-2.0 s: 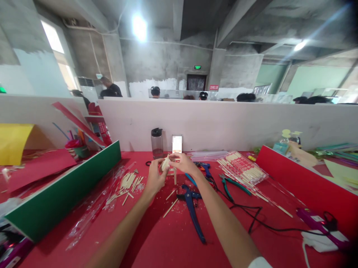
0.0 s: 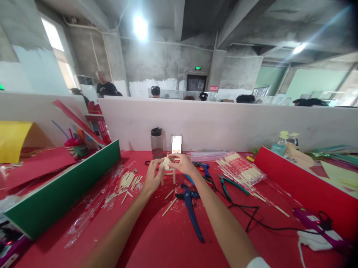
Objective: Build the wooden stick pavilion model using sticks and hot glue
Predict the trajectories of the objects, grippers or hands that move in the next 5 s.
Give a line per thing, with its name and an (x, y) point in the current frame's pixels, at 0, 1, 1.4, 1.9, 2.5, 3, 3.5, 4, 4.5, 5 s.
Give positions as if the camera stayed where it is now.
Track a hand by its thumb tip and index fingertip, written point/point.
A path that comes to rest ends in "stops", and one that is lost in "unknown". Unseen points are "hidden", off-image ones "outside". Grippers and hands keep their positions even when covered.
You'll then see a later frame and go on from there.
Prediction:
short wooden stick: (169, 194) (169, 194) (169, 194) (169, 194) (169, 194) (171, 190) (172, 186) (174, 174) (175, 173) (172, 174)
left hand: (163, 166)/(164, 161) (160, 166)/(164, 161) (159, 167)/(164, 161) (163, 167)/(163, 159) (164, 167)/(163, 159) (173, 190)/(170, 191) (170, 188)/(168, 189) (177, 179)/(174, 178) (179, 178)/(175, 181) (176, 176)/(173, 180)
right hand: (169, 164)/(167, 157) (169, 165)/(167, 158) (168, 164)/(167, 158) (170, 164)/(167, 156) (190, 183)/(192, 182) (185, 188)/(189, 187) (186, 188)/(188, 187) (187, 186)/(189, 187) (205, 172)/(205, 173) (184, 214)/(189, 189)

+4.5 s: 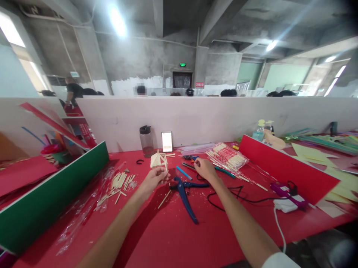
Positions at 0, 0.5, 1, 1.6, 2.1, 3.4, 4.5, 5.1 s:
dark blue pipe cutter: (183, 191) (183, 193) (186, 175) (180, 178) (178, 179) (176, 176) (175, 176) (172, 172)
short wooden stick: (166, 167) (163, 168) (160, 163) (162, 164) stops
left hand: (170, 171)/(167, 175) (168, 170)/(165, 174) (163, 166)/(163, 170) (165, 167)/(166, 173) (168, 170)/(166, 177) (167, 171)/(162, 179) stops
right hand: (195, 164)/(195, 165) (178, 203)/(182, 182) (182, 173)/(181, 171) (176, 176)/(171, 171) (174, 176)/(168, 171) (174, 175)/(168, 172) (173, 175)/(168, 173) (174, 172)/(168, 175)

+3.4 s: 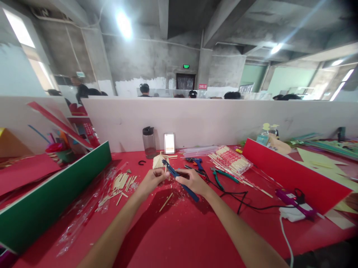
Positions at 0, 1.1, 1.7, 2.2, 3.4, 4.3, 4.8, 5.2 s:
dark blue pipe cutter: (179, 179) (178, 179) (174, 175) (175, 174) (181, 173) (184, 197) stops
right hand: (177, 178)/(171, 175) (175, 178)/(171, 176) (177, 175)/(170, 177) (177, 175)/(176, 179) (182, 175)/(185, 179) (173, 169)/(173, 165) (167, 156)/(161, 153) (165, 159)/(162, 154)

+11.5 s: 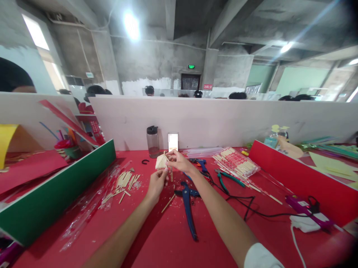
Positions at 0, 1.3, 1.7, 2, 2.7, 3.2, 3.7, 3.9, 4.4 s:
light blue marker pen: (188, 176) (188, 176) (188, 176) (188, 176) (183, 158) (180, 158) (181, 158) (180, 158) (187, 150)
left hand: (169, 168)/(170, 174) (167, 172)/(166, 160) stops
right hand: (165, 164)/(167, 156) (164, 164)/(167, 156) (167, 162)/(167, 156) (180, 160)/(181, 161) (185, 162)/(184, 165) (182, 161)/(183, 165) (181, 160)/(182, 164) (179, 160)/(180, 163) (183, 152)/(183, 153)

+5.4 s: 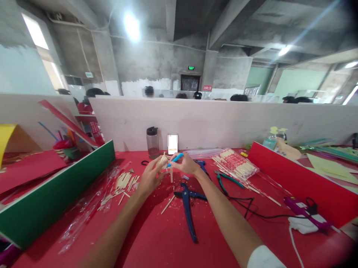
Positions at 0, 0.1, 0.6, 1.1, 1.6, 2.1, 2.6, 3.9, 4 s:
light blue marker pen: (176, 160) (176, 160) (176, 160) (180, 155) (192, 170) (192, 175) (190, 178) (200, 167) (199, 167)
small translucent pen cap: (185, 178) (185, 178) (185, 178) (185, 178) (185, 178) hidden hidden (171, 170) (173, 169)
left hand: (165, 172)/(168, 160) (166, 172)/(168, 160) (166, 172)/(166, 160) (166, 171)/(167, 160) (166, 172)/(166, 159) (162, 174)/(166, 169) (178, 186)/(182, 183) (174, 171)/(174, 171) (174, 171)/(173, 171)
right hand: (172, 163)/(169, 163) (171, 163)/(169, 163) (172, 163)/(171, 163) (175, 158)/(174, 159) (187, 171)/(183, 171) (188, 176)/(186, 174) (183, 185)/(182, 180) (196, 165)/(195, 166) (195, 166)/(195, 167)

